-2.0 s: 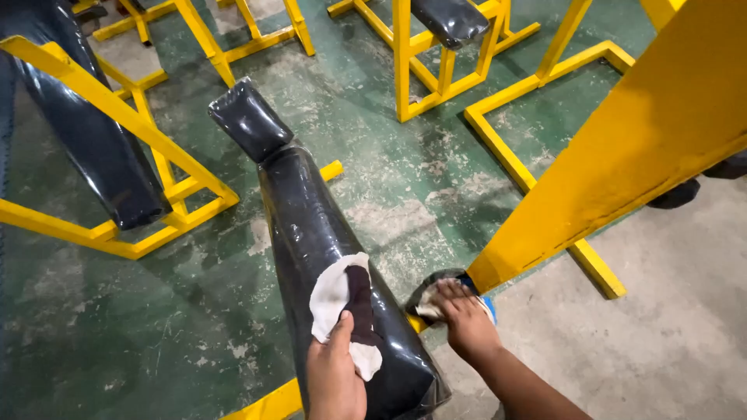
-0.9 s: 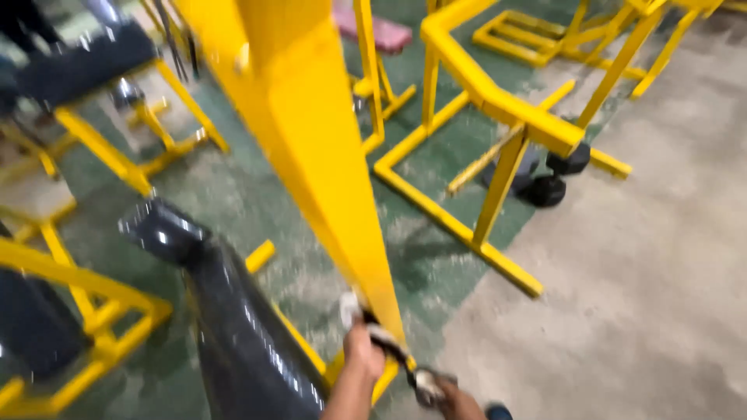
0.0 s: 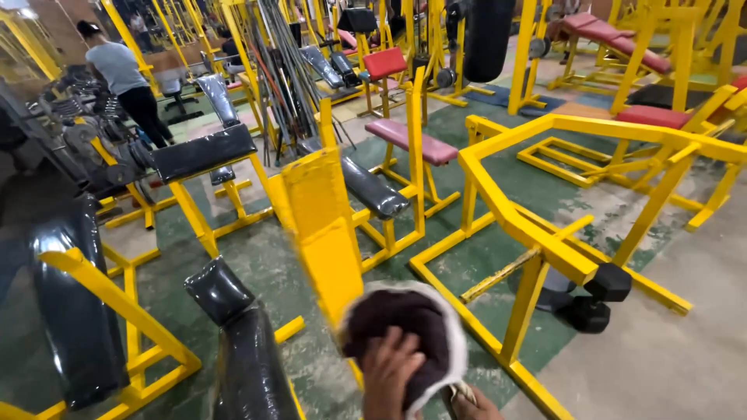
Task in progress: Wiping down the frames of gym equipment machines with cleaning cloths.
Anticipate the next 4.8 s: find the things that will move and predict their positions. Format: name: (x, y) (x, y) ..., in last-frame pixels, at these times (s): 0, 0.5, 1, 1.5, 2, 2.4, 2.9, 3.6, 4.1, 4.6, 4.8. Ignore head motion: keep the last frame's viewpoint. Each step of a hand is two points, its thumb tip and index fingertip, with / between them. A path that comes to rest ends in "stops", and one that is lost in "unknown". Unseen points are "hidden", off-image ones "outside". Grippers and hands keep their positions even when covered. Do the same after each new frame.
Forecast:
dark purple and white round cloth: (405, 336) (456, 353) (476, 310) (475, 243) (480, 231) (496, 218) (503, 210) (534, 230) (512, 213) (537, 226) (548, 242)
cream, brown and blue layered cloth: (460, 398) (517, 371) (580, 356) (578, 262) (534, 277) (518, 244) (523, 221) (565, 219) (575, 216) (566, 215) (549, 218)
left hand: (427, 390)/(422, 356) (444, 338)/(432, 330) (470, 307)/(469, 307) (478, 253)/(479, 254) (482, 239)/(482, 241) (501, 224)/(499, 227) (509, 210)/(504, 215) (554, 239)/(538, 221) (539, 206)/(520, 207) (562, 237)/(550, 224) (574, 249)/(564, 235)
right hand: (460, 399)/(455, 385) (527, 359)/(511, 353) (590, 342)/(575, 338) (579, 268)/(579, 261) (534, 298)/(525, 273) (525, 258)/(511, 241) (543, 232)/(518, 224) (570, 220)/(552, 227) (590, 219)/(577, 216) (578, 217)/(566, 214) (561, 220)/(548, 217)

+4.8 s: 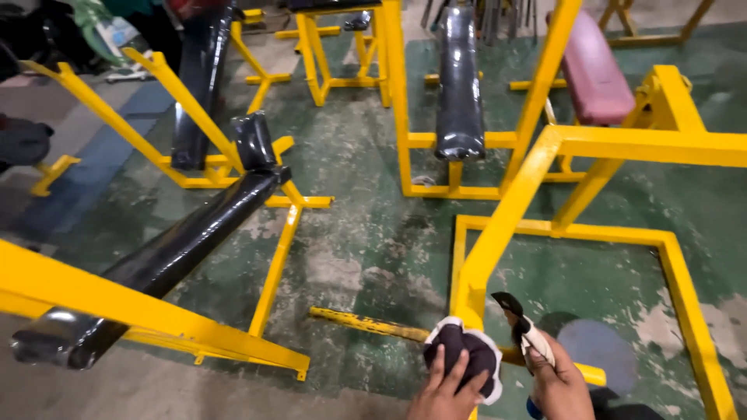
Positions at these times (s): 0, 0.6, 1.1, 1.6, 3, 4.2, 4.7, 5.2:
dark purple and white round cloth: (462, 358) (347, 314) (326, 278) (355, 315) (370, 302) (523, 347) (546, 364) (526, 359)
cream, brown and blue layered cloth: (526, 338) (433, 338) (438, 346) (439, 349) (483, 326) outside outside outside
left hand: (479, 398)/(486, 374) (341, 327)/(338, 310) (317, 299)/(334, 266) (362, 331)/(375, 309) (357, 306)/(370, 292) (521, 365)/(539, 341) (553, 362)/(535, 357) (511, 368)/(503, 343)
right hand: (534, 356)/(530, 336) (448, 370)/(426, 330) (428, 375)/(416, 346) (427, 379)/(416, 348) (473, 343)/(478, 315) outside outside outside

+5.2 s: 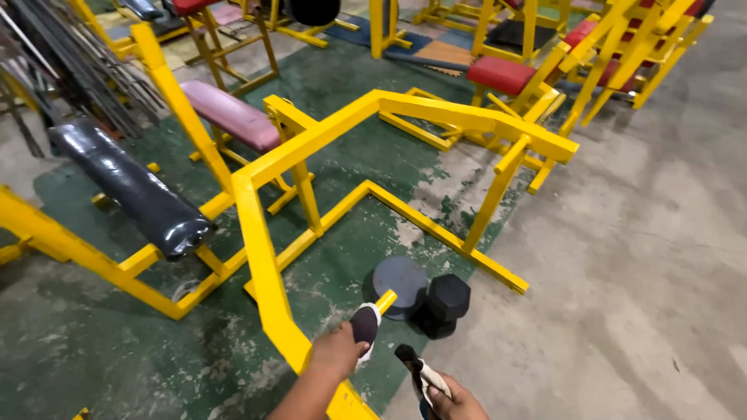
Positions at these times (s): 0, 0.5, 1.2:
dark purple and white round cloth: (364, 328) (336, 375) (284, 331)
cream, brown and blue layered cloth: (425, 378) (404, 369) (399, 371)
left hand: (364, 345)/(344, 337) (363, 398)/(333, 373) (306, 338)/(276, 329)
right hand: (434, 392)/(425, 376) (410, 387)/(403, 370) (408, 391)/(401, 372)

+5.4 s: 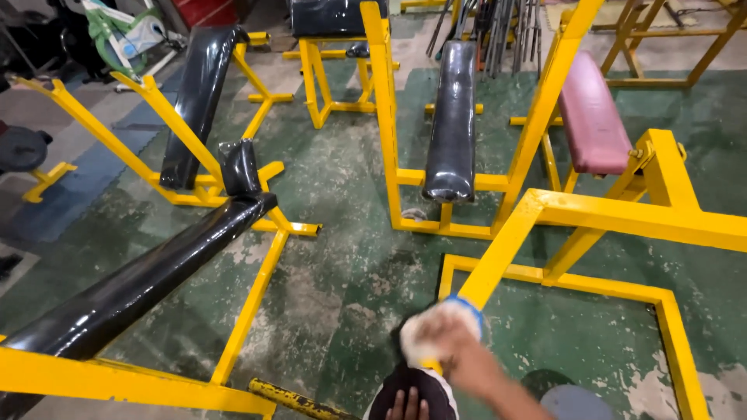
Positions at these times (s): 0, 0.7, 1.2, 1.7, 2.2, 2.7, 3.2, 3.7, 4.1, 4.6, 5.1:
dark purple and white round cloth: (412, 397) (394, 409) (379, 419) outside outside outside outside outside outside outside outside
cream, brown and blue layered cloth: (441, 330) (464, 322) (476, 314) (446, 405) outside outside outside outside outside outside outside
right hand: (451, 338)/(443, 307) (462, 319)/(450, 325) (471, 320)/(458, 316) outside/(447, 408) outside outside outside outside outside outside outside

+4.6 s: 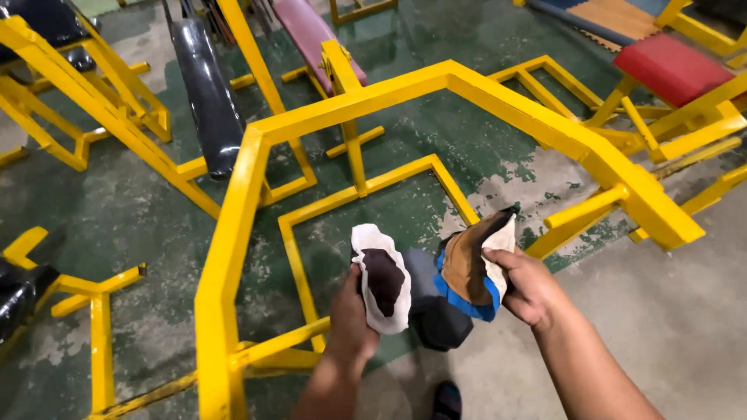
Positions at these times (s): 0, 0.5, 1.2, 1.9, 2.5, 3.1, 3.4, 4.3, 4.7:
dark purple and white round cloth: (382, 279) (390, 228) (240, 172) (285, 143) (351, 116) (357, 73) (364, 80) (377, 94) (377, 108)
cream, brown and blue layered cloth: (476, 265) (469, 216) (383, 147) (331, 127) (420, 81) (417, 83) (420, 85) (489, 89) (570, 135)
left hand: (352, 270)/(373, 263) (366, 213)/(378, 215) (269, 176)/(241, 167) (309, 151)/(298, 131) (366, 127)/(359, 108) (373, 77)/(365, 68) (378, 84)/(370, 76) (394, 97)/(387, 87) (394, 111)/(385, 103)
right hand: (491, 256)/(480, 247) (472, 200)/(472, 198) (387, 144)/(382, 147) (337, 139)/(318, 121) (414, 99)/(411, 81) (410, 99)/(410, 83) (411, 101)/(412, 84) (491, 105)/(486, 89) (567, 151)/(567, 134)

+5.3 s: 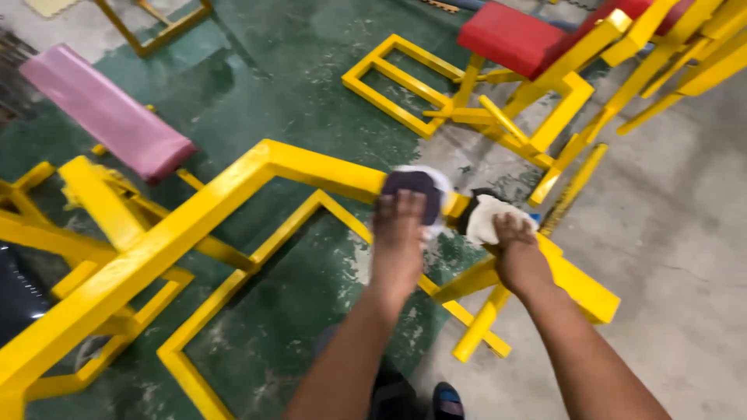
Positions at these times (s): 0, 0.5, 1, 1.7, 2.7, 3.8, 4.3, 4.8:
dark purple and white round cloth: (414, 198) (435, 185) (449, 194) (488, 312) (404, 289) (405, 268) (427, 299) (398, 313)
cream, brown and blue layered cloth: (496, 220) (502, 213) (497, 212) (471, 210) (470, 233) (453, 227) (455, 235) (458, 236)
left hand: (423, 231)/(422, 199) (433, 207)/(434, 179) (463, 213)/(460, 188) (504, 338)/(503, 313) (395, 313)/(399, 300) (442, 279)/(422, 264) (416, 271)/(409, 280) (378, 323)/(383, 303)
right hand: (501, 250)/(499, 219) (518, 249)/(501, 210) (507, 237)/(492, 207) (488, 233)/(469, 207) (487, 253)/(462, 228) (458, 266)/(440, 232) (469, 259)/(441, 236) (477, 257)/(443, 236)

